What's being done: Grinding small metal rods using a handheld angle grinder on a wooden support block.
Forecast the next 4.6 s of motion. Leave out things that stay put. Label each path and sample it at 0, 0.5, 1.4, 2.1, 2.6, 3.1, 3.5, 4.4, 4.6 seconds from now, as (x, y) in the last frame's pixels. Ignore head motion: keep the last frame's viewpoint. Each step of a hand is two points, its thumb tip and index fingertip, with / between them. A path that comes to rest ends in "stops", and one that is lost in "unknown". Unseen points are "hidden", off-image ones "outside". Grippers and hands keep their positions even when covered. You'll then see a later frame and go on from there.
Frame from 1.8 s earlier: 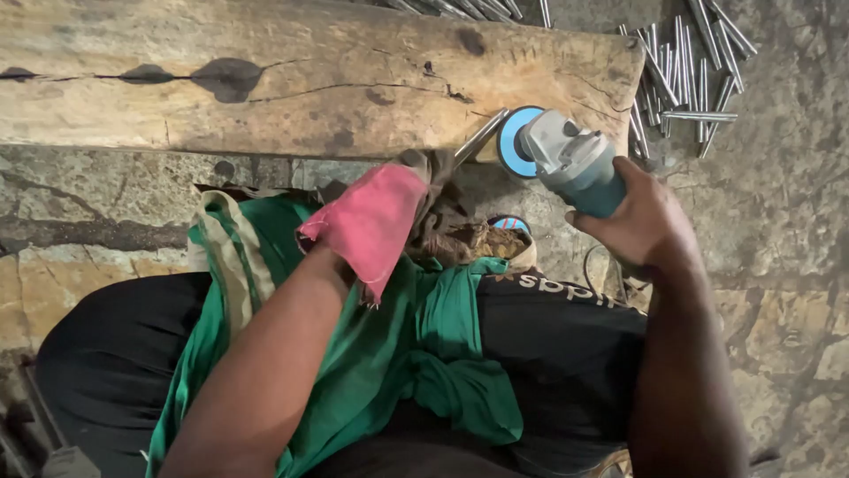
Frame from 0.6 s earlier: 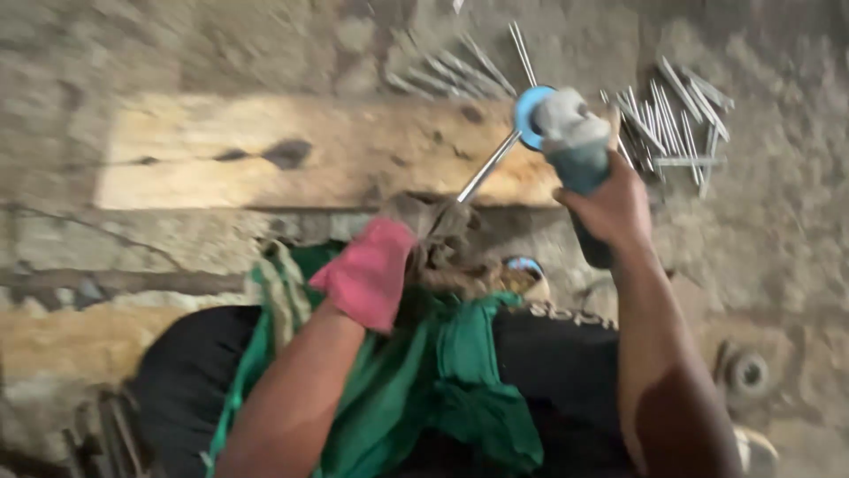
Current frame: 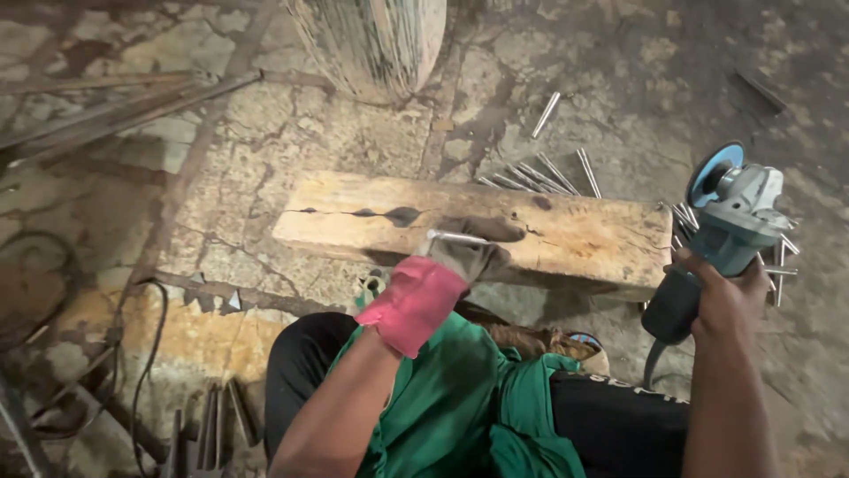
angle grinder with blue disc: (723, 240) (736, 256) (768, 249) (626, 258) (593, 249) (600, 258) (654, 260) (725, 249) (736, 249)
small metal rod: (462, 238) (449, 229) (493, 247) (505, 227) (503, 215) (524, 228) (502, 205) (480, 246) (478, 233)
left hand: (471, 274)/(476, 262) (419, 268)/(424, 265) (463, 254)/(463, 261) (481, 229)/(478, 233) (484, 226)/(482, 223) (506, 236)/(502, 246) (494, 250)/(511, 249) (501, 269)/(500, 253) (501, 246)/(496, 232)
right hand: (685, 253)/(714, 231) (697, 261)/(729, 240) (730, 259)/(734, 239) (615, 292)/(633, 262) (587, 281)/(601, 256) (599, 290)/(616, 259) (634, 289)/(668, 264) (687, 270)/(711, 253) (697, 274)/(721, 251)

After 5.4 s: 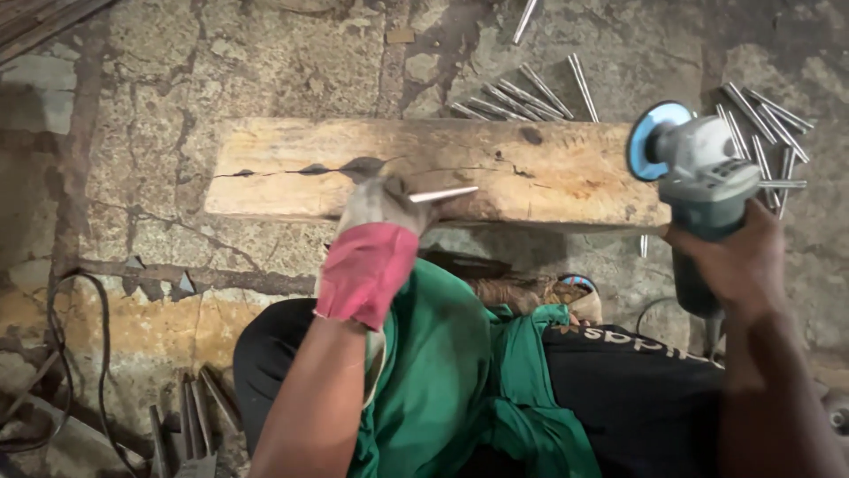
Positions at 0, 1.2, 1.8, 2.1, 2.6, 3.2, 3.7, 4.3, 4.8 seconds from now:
angle grinder with blue disc: (706, 199) (551, 201) (537, 188) (537, 181) (603, 154) (701, 175) (702, 164) (713, 157) (767, 174)
small metal rod: (440, 195) (455, 202) (457, 193) (462, 192) (478, 190) (379, 221) (407, 237) (418, 218) (465, 180)
left hand: (428, 200)/(406, 203) (427, 215)/(430, 204) (433, 206)/(436, 203) (430, 208)/(426, 198) (448, 211)/(450, 216) (470, 273)/(491, 263) (481, 238)/(496, 238) (491, 273)/(501, 268) (474, 247)/(466, 251)
right hand: (666, 234)/(704, 198) (551, 243)/(579, 196) (535, 231)/(572, 183) (533, 226)/(571, 178) (584, 202)/(625, 166) (674, 179)/(686, 166) (673, 174)/(684, 157) (686, 172)/(681, 159) (743, 179)/(718, 167)

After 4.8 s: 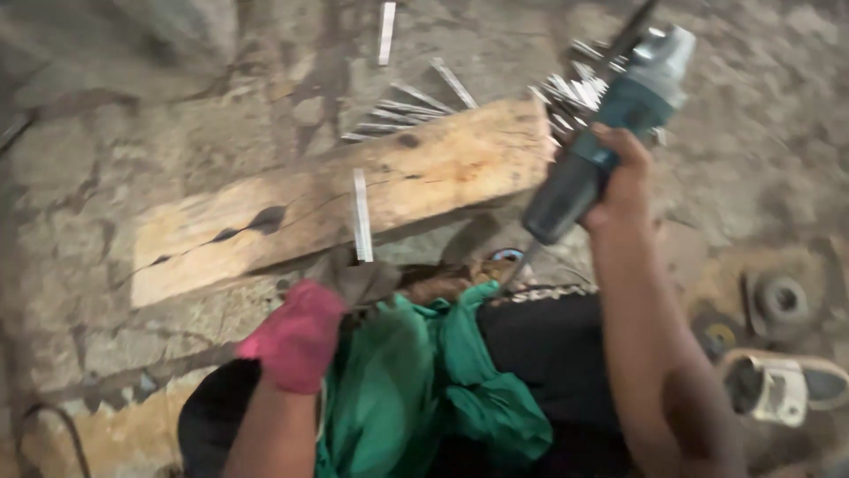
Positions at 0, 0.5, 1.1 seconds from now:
angle grinder with blue disc: (624, 119) (598, 137) (631, 141)
small metal rod: (362, 216) (370, 189) (504, 154)
left hand: (388, 270)/(390, 276) (381, 239)/(380, 226) (474, 175)/(478, 180)
right hand: (603, 131)/(585, 128) (583, 145)/(560, 140) (608, 144)/(584, 142)

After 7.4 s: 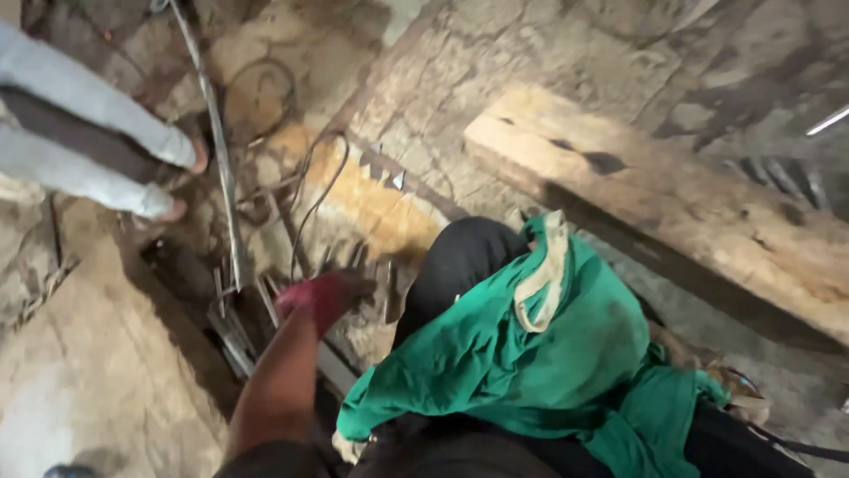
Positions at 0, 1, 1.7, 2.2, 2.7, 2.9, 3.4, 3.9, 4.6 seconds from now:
angle grinder with blue disc: hidden outside outside outside outside (833, 282) (803, 274) (794, 276) (782, 271)
small metal rod: hidden (713, 201) (670, 245) (681, 230) (686, 213) (685, 215) (687, 216) (689, 213) (685, 219)
left hand: (362, 290)/(370, 291) (566, 176)/(566, 148) (563, 242)/(566, 233) (603, 237)/(605, 232) (634, 222)/(634, 223) (645, 217)/(640, 221) (650, 216)/(641, 221) (653, 207)/(642, 213) (637, 222)/(633, 222)

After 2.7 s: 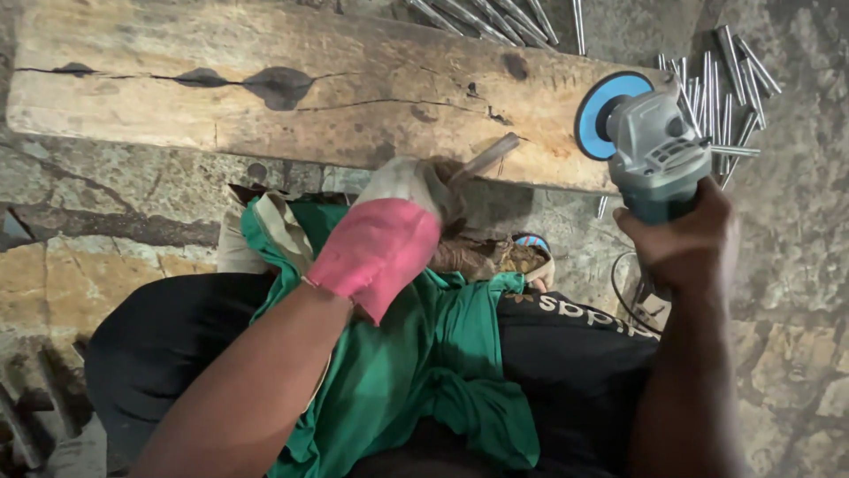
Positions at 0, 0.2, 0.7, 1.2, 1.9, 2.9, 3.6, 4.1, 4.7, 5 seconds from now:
angle grinder with blue disc: (659, 162) (641, 171) (614, 176) (606, 181) (594, 177) (583, 171) (584, 169) (597, 160) (592, 154) (570, 162)
left hand: (428, 203)/(428, 199) (437, 192)/(434, 196) (442, 189)/(435, 197) (439, 186)/(430, 196) (431, 201)/(427, 201) (440, 206)/(443, 203) (425, 195)/(423, 183) (406, 197)/(406, 185) stops
right hand: (621, 214)/(665, 178) (612, 223)/(656, 185) (597, 227)/(632, 181) (593, 231)/(633, 182) (581, 228)/(621, 189) (568, 217)/(615, 180) (569, 215)/(614, 179) (578, 205)/(619, 171) (581, 203)/(624, 167) (566, 211)/(601, 183)

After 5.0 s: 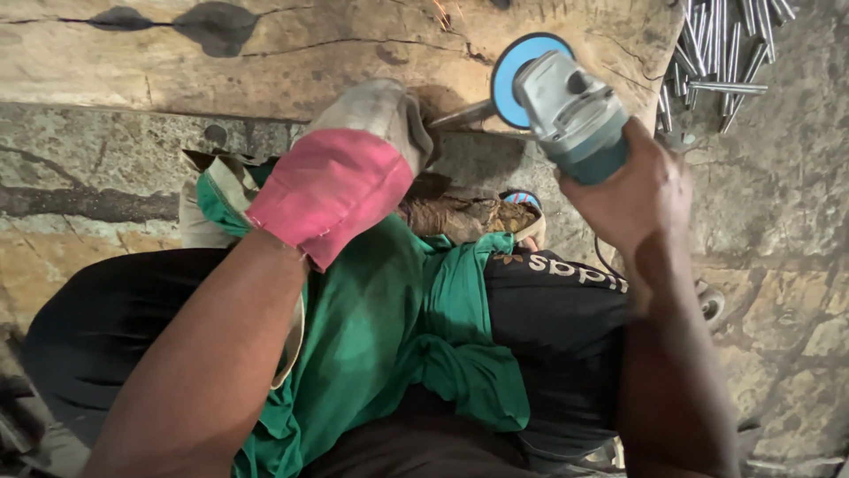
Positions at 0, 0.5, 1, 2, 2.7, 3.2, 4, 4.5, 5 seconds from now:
angle grinder with blue disc: (574, 119) (584, 118) (540, 121) (586, 115) (595, 109) (600, 119) (565, 119) (537, 128) (591, 107)
small metal rod: (463, 116) (465, 112) (447, 119) (473, 112) (475, 115) (477, 114) (463, 116) (447, 124) (471, 113)
left hand: (386, 163)/(391, 144) (382, 170)/(381, 166) (378, 167)/(384, 148) (392, 169)/(394, 170) (380, 146)/(393, 112) (381, 146)/(393, 118) (416, 131)/(413, 128) stops
right hand: (568, 175)/(608, 142) (576, 170)/(618, 138) (544, 183)/(581, 135) (570, 165)/(619, 127) (585, 163)/(633, 122) (589, 166)/(631, 129) (555, 173)/(595, 137) (541, 180)/(576, 142) (578, 161)/(620, 126)

